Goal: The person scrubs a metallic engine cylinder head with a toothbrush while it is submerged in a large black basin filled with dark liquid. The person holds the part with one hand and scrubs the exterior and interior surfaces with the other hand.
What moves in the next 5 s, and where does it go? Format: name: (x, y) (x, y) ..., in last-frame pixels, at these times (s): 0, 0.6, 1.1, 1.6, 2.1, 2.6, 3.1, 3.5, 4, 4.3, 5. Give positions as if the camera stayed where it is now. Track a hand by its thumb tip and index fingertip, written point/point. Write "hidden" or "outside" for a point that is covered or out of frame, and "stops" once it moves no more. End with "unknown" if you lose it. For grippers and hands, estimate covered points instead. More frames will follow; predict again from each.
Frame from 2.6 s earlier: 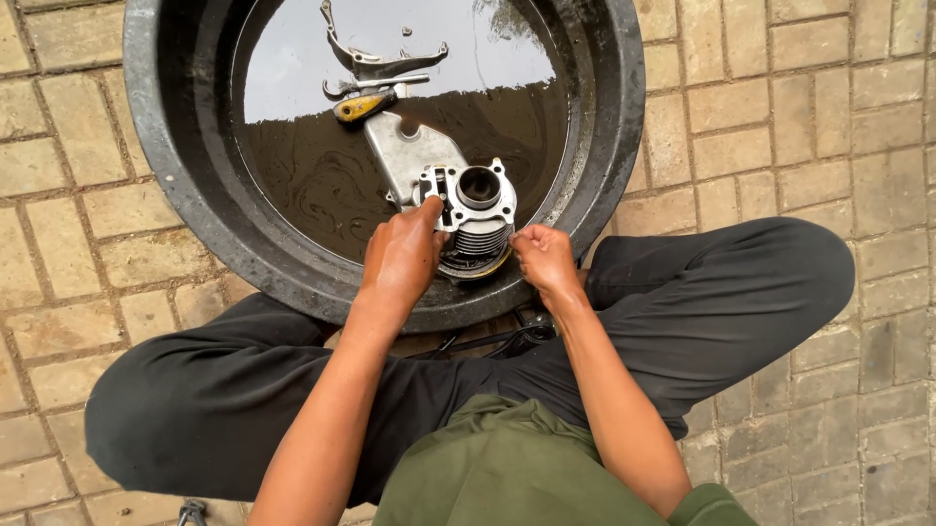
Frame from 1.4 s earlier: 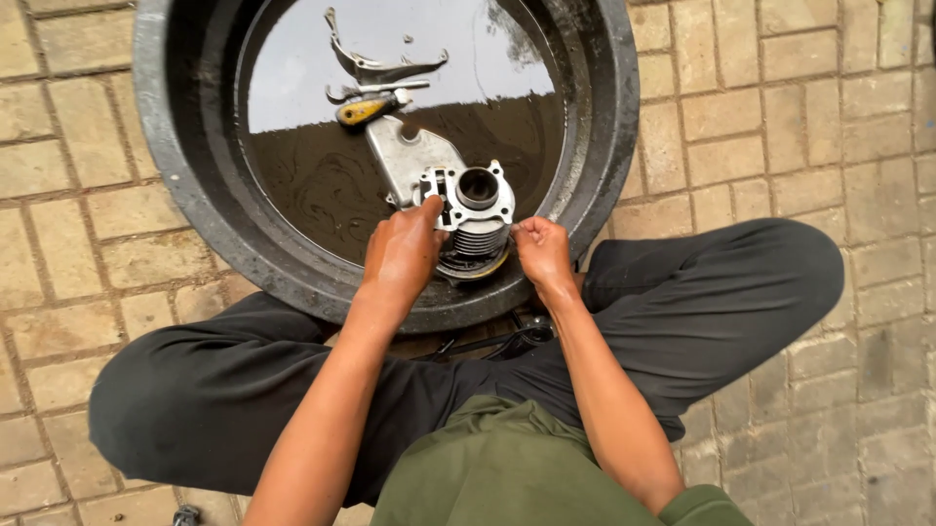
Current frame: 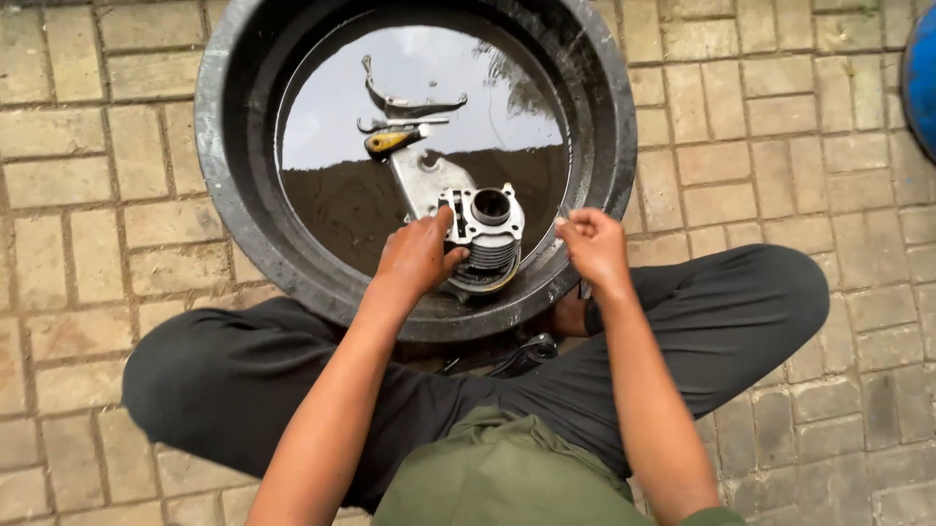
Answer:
white toothbrush: (563, 224) (544, 212) (554, 214) (566, 216) (502, 287) (494, 283) (500, 279) (506, 275) (494, 278) (485, 278) (484, 282)
left hand: (457, 252)/(445, 228) (462, 280)/(453, 203) (454, 259)/(450, 213) (466, 271)/(441, 239) (491, 276)/(498, 285) (485, 270)/(497, 291) (477, 261)/(476, 272) (476, 235)/(471, 229) stops
right hand: (558, 223)/(568, 219) (556, 220)/(547, 216) (538, 235)/(538, 240) (589, 217)/(575, 242) (516, 285)/(507, 313) (501, 291)/(492, 302) (507, 290)/(500, 297) (514, 283)/(500, 288) (497, 287)/(483, 292) (493, 289)/(479, 294) (486, 291)/(473, 300)

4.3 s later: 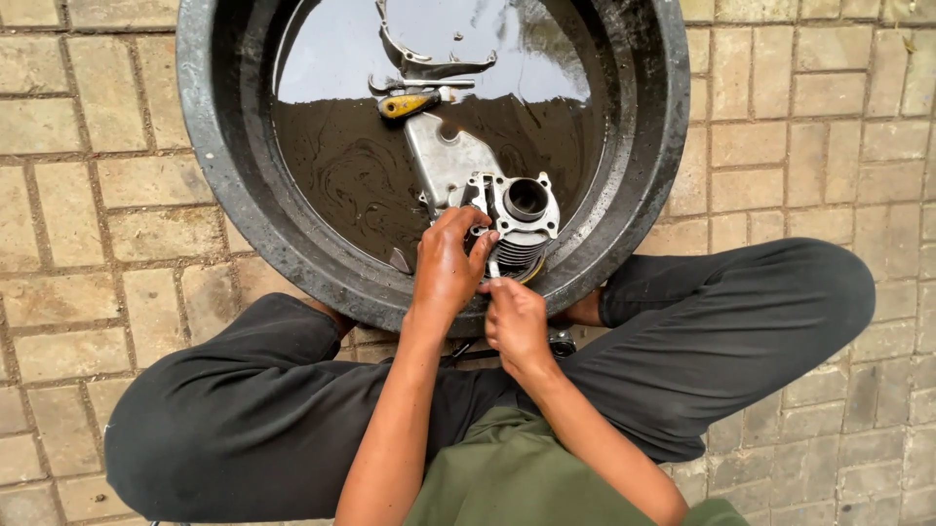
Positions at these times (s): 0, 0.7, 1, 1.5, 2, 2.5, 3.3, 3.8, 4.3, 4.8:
white toothbrush: (494, 272) (492, 275) (506, 281) (506, 282) (610, 238) hidden hidden (519, 299) (506, 272) (506, 282)
right hand: (502, 284)/(486, 290) (494, 285)/(479, 294) (513, 296)/(502, 307) (514, 297)/(498, 310) (627, 251)/(610, 253) (578, 186)/(575, 190) (578, 198)/(573, 202) (533, 325)/(516, 292) (510, 305)/(501, 263) (511, 304)/(497, 281)

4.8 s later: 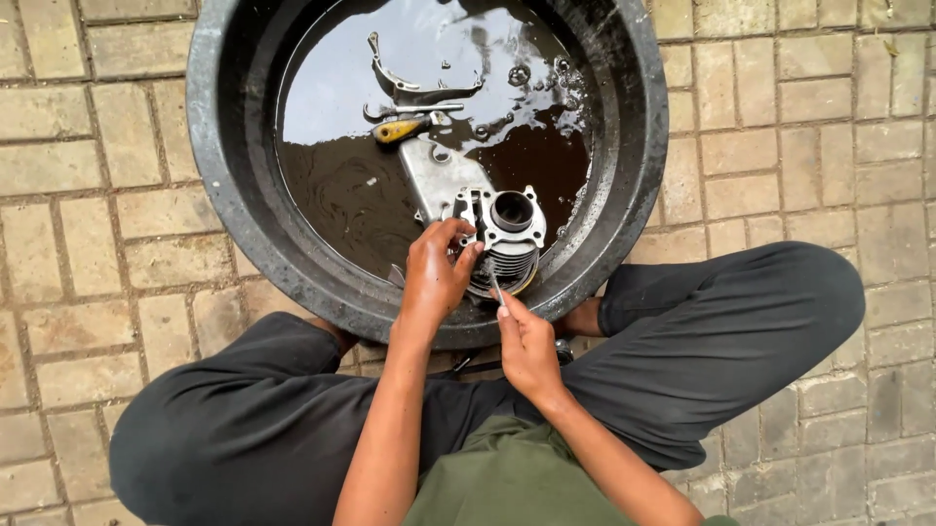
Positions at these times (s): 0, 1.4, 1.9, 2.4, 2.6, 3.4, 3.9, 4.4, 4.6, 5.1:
white toothbrush: (499, 294) hidden (564, 242) (490, 288) (491, 286) (488, 286) (496, 282) (561, 196) (544, 215) (538, 279)
left hand: (480, 247)/(472, 235) (478, 246)/(472, 234) (476, 247)/(471, 234) (476, 248)/(473, 235) (477, 249)/(475, 236) (476, 249)/(474, 235) (477, 248)/(475, 232) (478, 246)/(471, 230) (476, 245)/(466, 226) (481, 245)/(454, 210)
right hand: (504, 315)/(490, 294) (562, 249)/(558, 249) (575, 261)/(563, 253) (495, 300)/(482, 297) (496, 295)/(483, 296) (498, 296)/(500, 312) (508, 289)/(507, 305) (568, 212)/(563, 213) (554, 224)/(552, 227) (545, 296)/(537, 275)

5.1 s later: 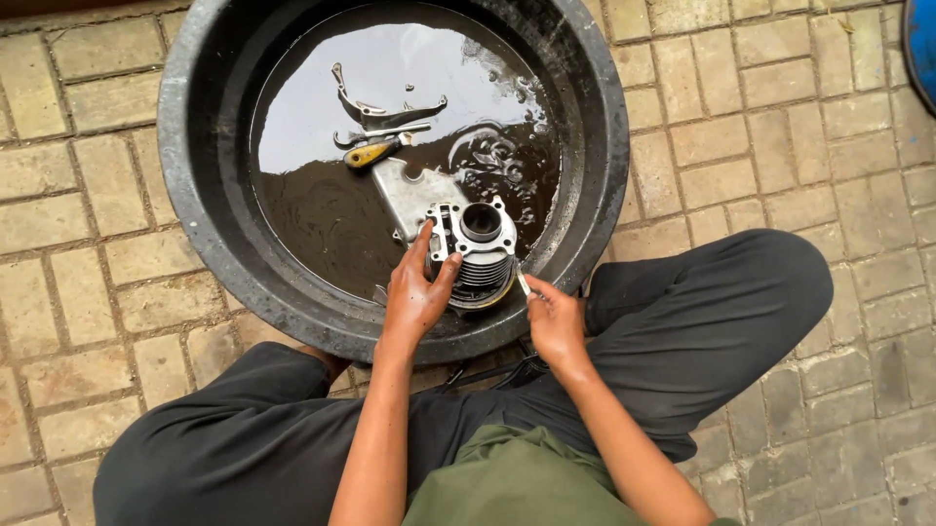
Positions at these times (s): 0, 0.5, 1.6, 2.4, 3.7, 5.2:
white toothbrush: (525, 285) (493, 304) (474, 302) stops
right hand: (532, 301)/(524, 281) (503, 318)/(489, 298) (484, 320)/(471, 304) (488, 315)/(480, 305) (485, 311)/(479, 304) (493, 313)/(483, 312)

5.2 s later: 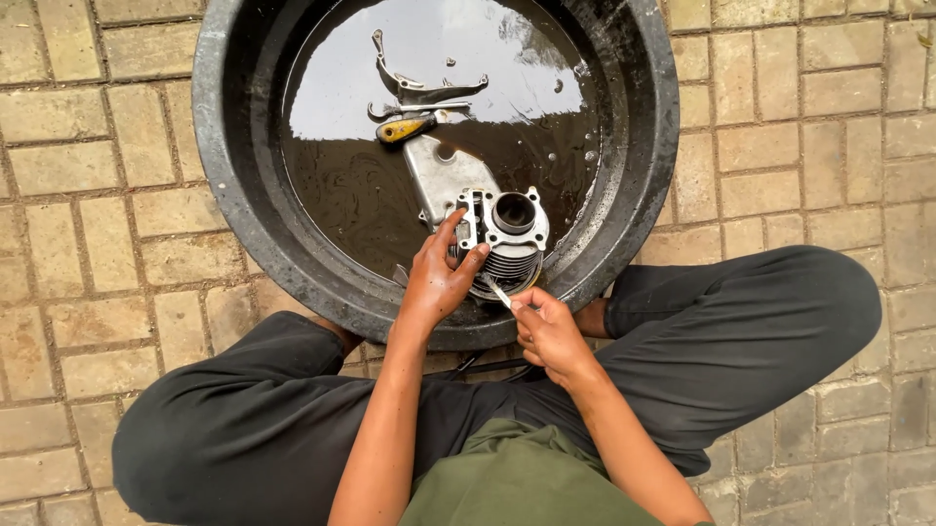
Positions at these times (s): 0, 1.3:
white toothbrush: (502, 295) (552, 179)
right hand: (516, 305)/(506, 302) (506, 203)/(534, 207)

